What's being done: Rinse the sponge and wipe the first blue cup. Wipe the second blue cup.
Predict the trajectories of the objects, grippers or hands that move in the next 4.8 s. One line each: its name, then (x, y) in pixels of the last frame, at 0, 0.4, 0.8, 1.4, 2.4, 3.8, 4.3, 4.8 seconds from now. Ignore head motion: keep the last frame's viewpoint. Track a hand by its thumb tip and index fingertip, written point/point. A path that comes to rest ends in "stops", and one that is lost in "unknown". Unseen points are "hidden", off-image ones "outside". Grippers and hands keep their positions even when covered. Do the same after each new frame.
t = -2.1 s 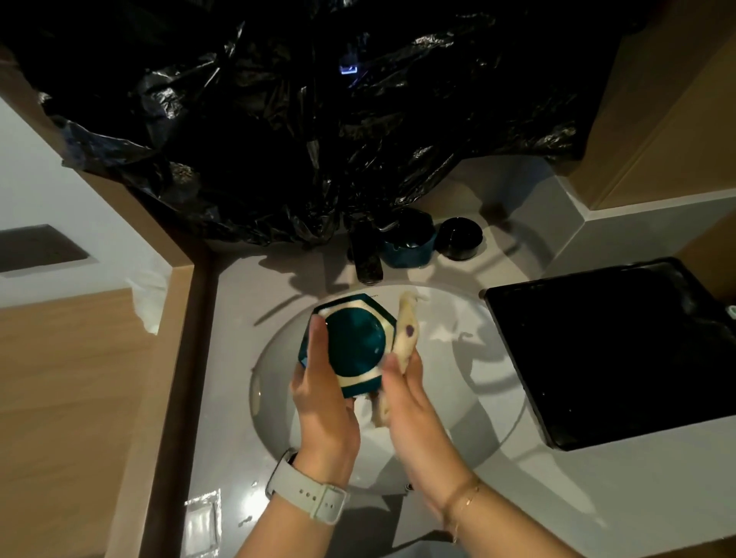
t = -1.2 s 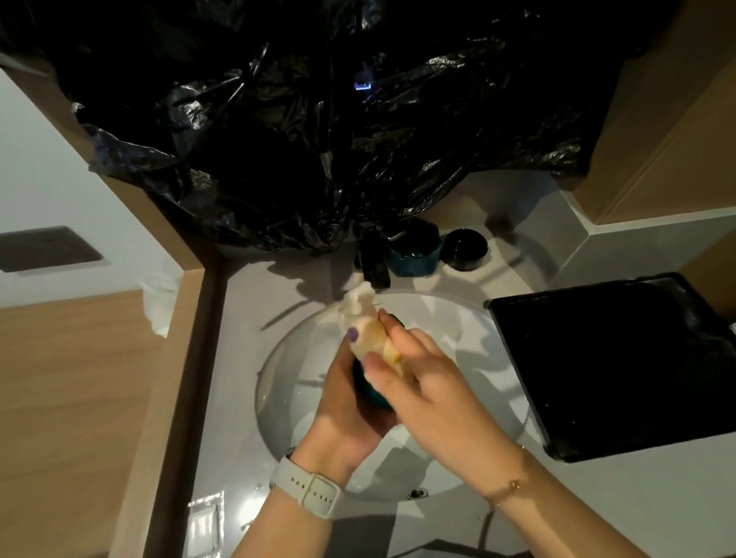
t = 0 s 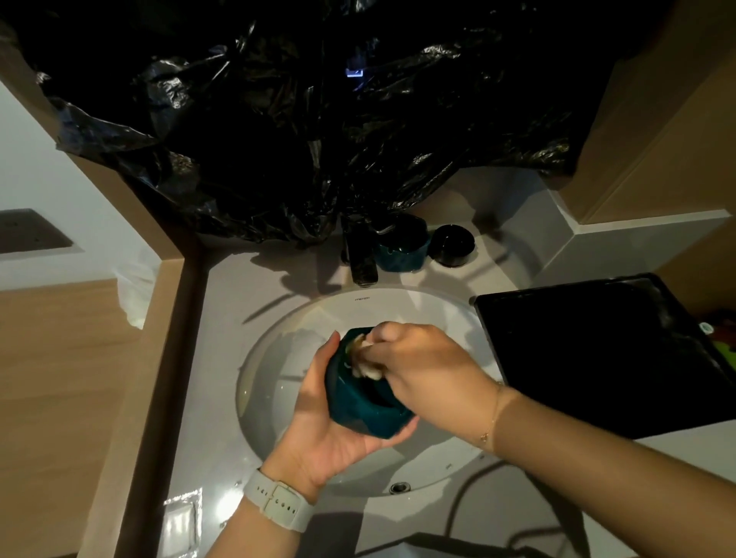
teal faceted ceramic cup: (370, 385) (390, 394) (379, 385) (378, 359) (534, 311) stops
teal faceted ceramic cup: (401, 243) (401, 243) (401, 243) (401, 243) (401, 243) (404, 270) (423, 298) (433, 303)
pale yellow spotted sponge cloth: (363, 357) (397, 375) (393, 389) (449, 328) (582, 348) (509, 339) (524, 348) (520, 349)
left hand: (349, 335)/(400, 361) (368, 343)/(411, 367) (355, 339)/(402, 357) (353, 313)/(397, 322) (420, 311)/(419, 304) (412, 287)/(413, 287) (433, 326)/(411, 295) (431, 321)/(434, 276)
right hand: (375, 360)/(356, 355) (392, 361)/(400, 369) (393, 380)/(384, 385) (462, 303)/(454, 311) (558, 300)/(584, 313) (495, 299)/(495, 314) (519, 314)/(510, 322) (509, 321)/(504, 319)

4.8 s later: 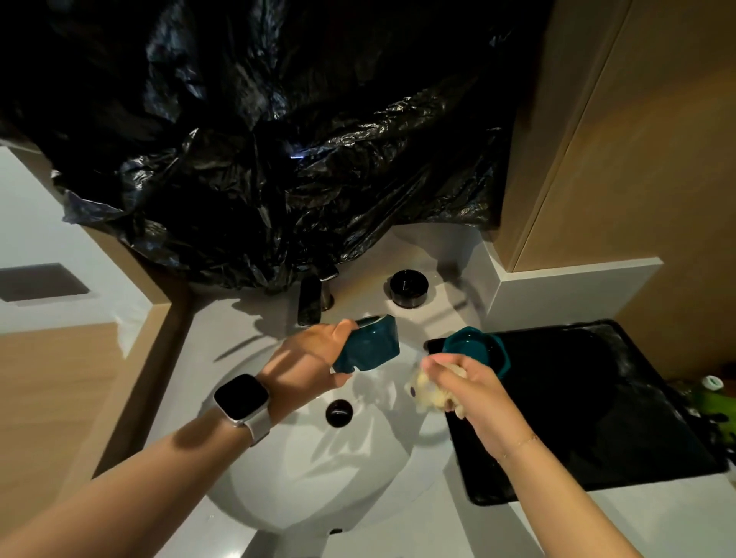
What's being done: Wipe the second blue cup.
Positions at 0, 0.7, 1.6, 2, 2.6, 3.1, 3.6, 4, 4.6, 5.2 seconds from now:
teal faceted ceramic cup: (367, 344) (364, 379) (379, 387) (401, 383) (398, 382) (394, 400) (372, 399) (359, 388) (363, 394) (378, 390)
pale yellow spotted sponge cloth: (435, 388) (396, 354) (370, 368) (410, 373) (388, 366) (382, 395) (364, 403) (454, 360) (396, 395) (402, 396)
left hand: (357, 360)/(361, 318) (343, 368)/(355, 364) (363, 369)/(373, 377) (388, 368)/(394, 366) (381, 362)/(394, 367) (370, 379)/(382, 388) (353, 381)/(369, 385) (344, 374)/(345, 368) (367, 387)/(359, 376) (375, 392)/(360, 364)
right hand: (420, 361)/(424, 360) (389, 359)/(397, 341) (373, 366)/(366, 367) (414, 364)/(412, 365) (391, 365)/(385, 370) (385, 395)/(375, 395) (365, 412)/(355, 410) (448, 339)/(456, 348) (381, 391)/(411, 349) (393, 392)/(388, 392)

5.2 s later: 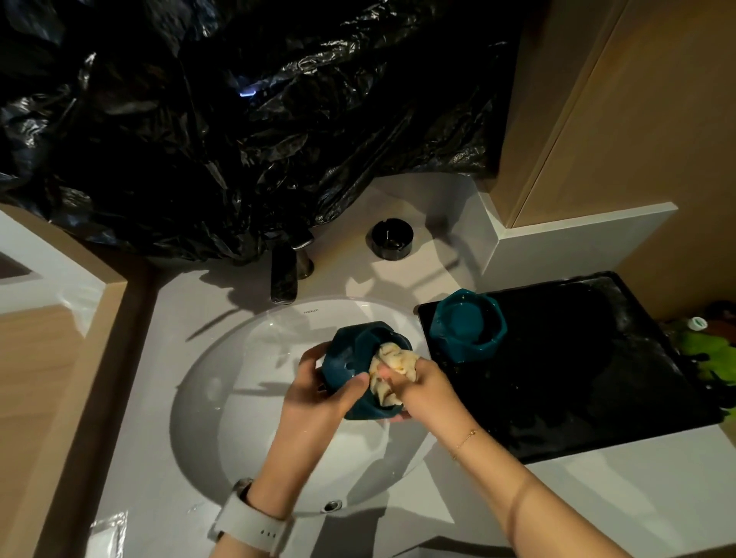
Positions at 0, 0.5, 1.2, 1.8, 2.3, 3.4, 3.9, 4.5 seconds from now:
teal faceted ceramic cup: (366, 369) (364, 390) (375, 408) (379, 387) (353, 377) (372, 376) (379, 407) (358, 405)
pale yellow spotted sponge cloth: (392, 372) (370, 366) (403, 427) (432, 350) (404, 347) (398, 319) (391, 344) (393, 368)
left hand: (362, 374)/(344, 344) (354, 348)/(360, 349) (363, 371)/(365, 364) (348, 350)/(378, 351) (323, 342)/(347, 341) (348, 339)/(359, 326) (352, 363)/(371, 358) (330, 359)/(343, 355)
right hand: (382, 368)/(377, 367) (378, 381)/(371, 378) (380, 415)/(394, 419) (425, 351)/(418, 331) (397, 350)/(383, 327) (388, 313)/(377, 309) (375, 339)/(364, 337) (379, 385)/(371, 362)

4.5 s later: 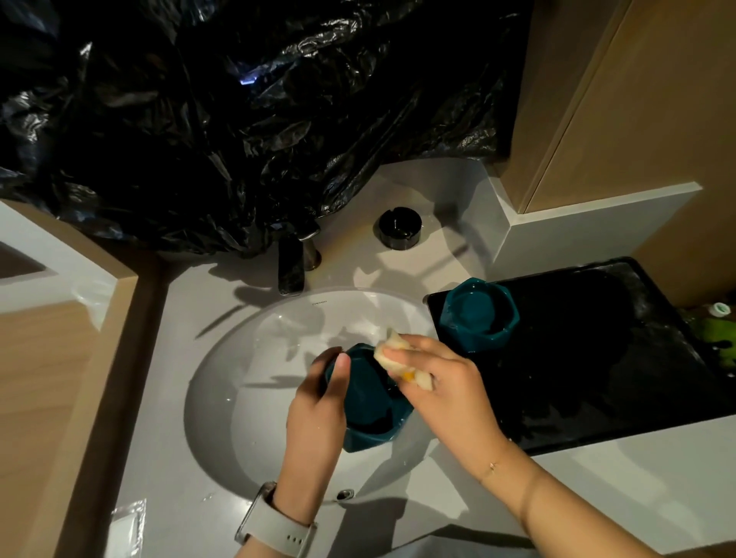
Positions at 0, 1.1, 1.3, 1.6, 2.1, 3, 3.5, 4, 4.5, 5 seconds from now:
teal faceted ceramic cup: (368, 396) (368, 378) (357, 360) (362, 361) (343, 329) (377, 358) (366, 332) (372, 336) (378, 356) (365, 350)
pale yellow spotted sponge cloth: (403, 359) (418, 345) (413, 366) (423, 347) (395, 353) (417, 309) (421, 344) (431, 334) (410, 301) (419, 334)
left hand: (338, 350)/(352, 346) (325, 351)/(342, 341) (322, 345)/(333, 333) (346, 336)/(319, 326) (303, 310)/(312, 306) (354, 318)/(356, 315) (328, 304)/(340, 307) (370, 327)/(336, 324) (360, 297)/(369, 311) (333, 327)/(341, 327)
right hand: (389, 376)/(381, 353) (413, 343)/(404, 333) (386, 360)/(407, 347) (393, 346)/(402, 330) (386, 344)/(388, 329) (396, 317)/(394, 302) (402, 336)/(421, 319) (415, 327)/(424, 309) (402, 309)/(391, 292) (394, 327)/(412, 309)

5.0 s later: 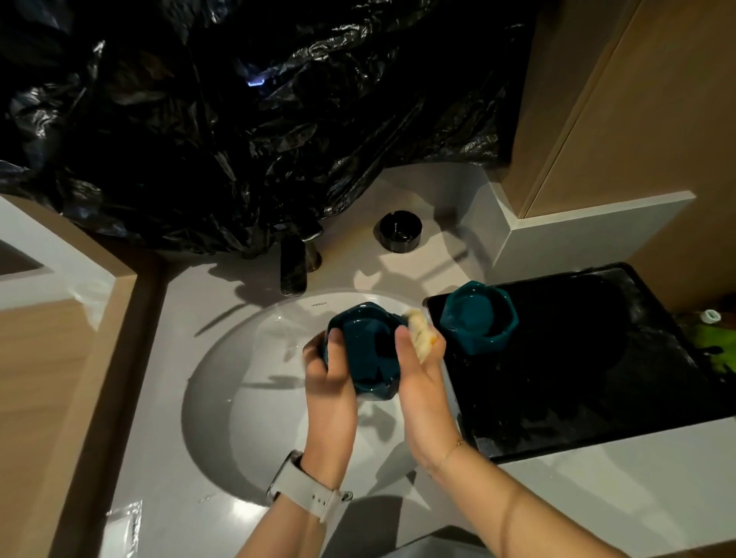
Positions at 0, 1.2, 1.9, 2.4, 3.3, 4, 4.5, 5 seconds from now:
teal faceted ceramic cup: (367, 351) (323, 365) (284, 382) (289, 381) (277, 403) (275, 384) (280, 403) (272, 372)
pale yellow spotted sponge cloth: (421, 335) (373, 332) (267, 371) (312, 356) (258, 401) (284, 432) (298, 412) (324, 398)
left hand: (335, 328)/(343, 328) (275, 332)/(317, 334) (263, 349)/(284, 363) (254, 344)/(290, 350) (243, 363)/(285, 383) (235, 351)/(276, 358) (248, 364)/(284, 372) (257, 331)/(281, 346)
right hand: (397, 327)/(413, 310) (383, 314)/(371, 305) (276, 384)/(261, 363) (309, 352)/(300, 342) (238, 403)/(232, 386) (262, 430)/(269, 415) (280, 409)/(281, 396) (299, 390)/(302, 382)

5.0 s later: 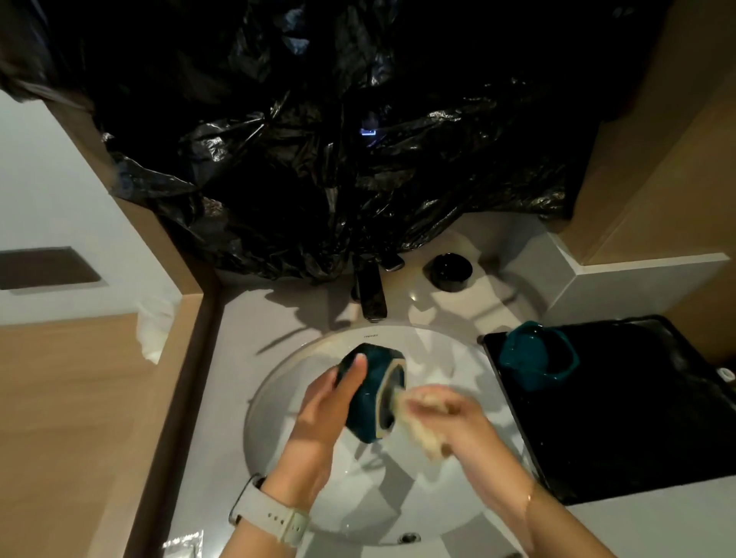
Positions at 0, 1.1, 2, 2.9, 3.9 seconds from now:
teal faceted ceramic cup: (371, 391) (393, 379) (415, 392) (420, 411) (430, 428)
pale yellow spotted sponge cloth: (423, 420) (467, 357) (420, 372) (429, 426) (450, 384)
left hand: (367, 349)/(373, 368) (366, 361)/(373, 349) (393, 360)/(398, 364) (398, 368)/(401, 374) (425, 398)/(422, 388)
right hand: (399, 411)/(398, 403) (473, 356)/(466, 328) (439, 393)/(414, 377) (433, 419)/(422, 410) (433, 394)/(433, 380)

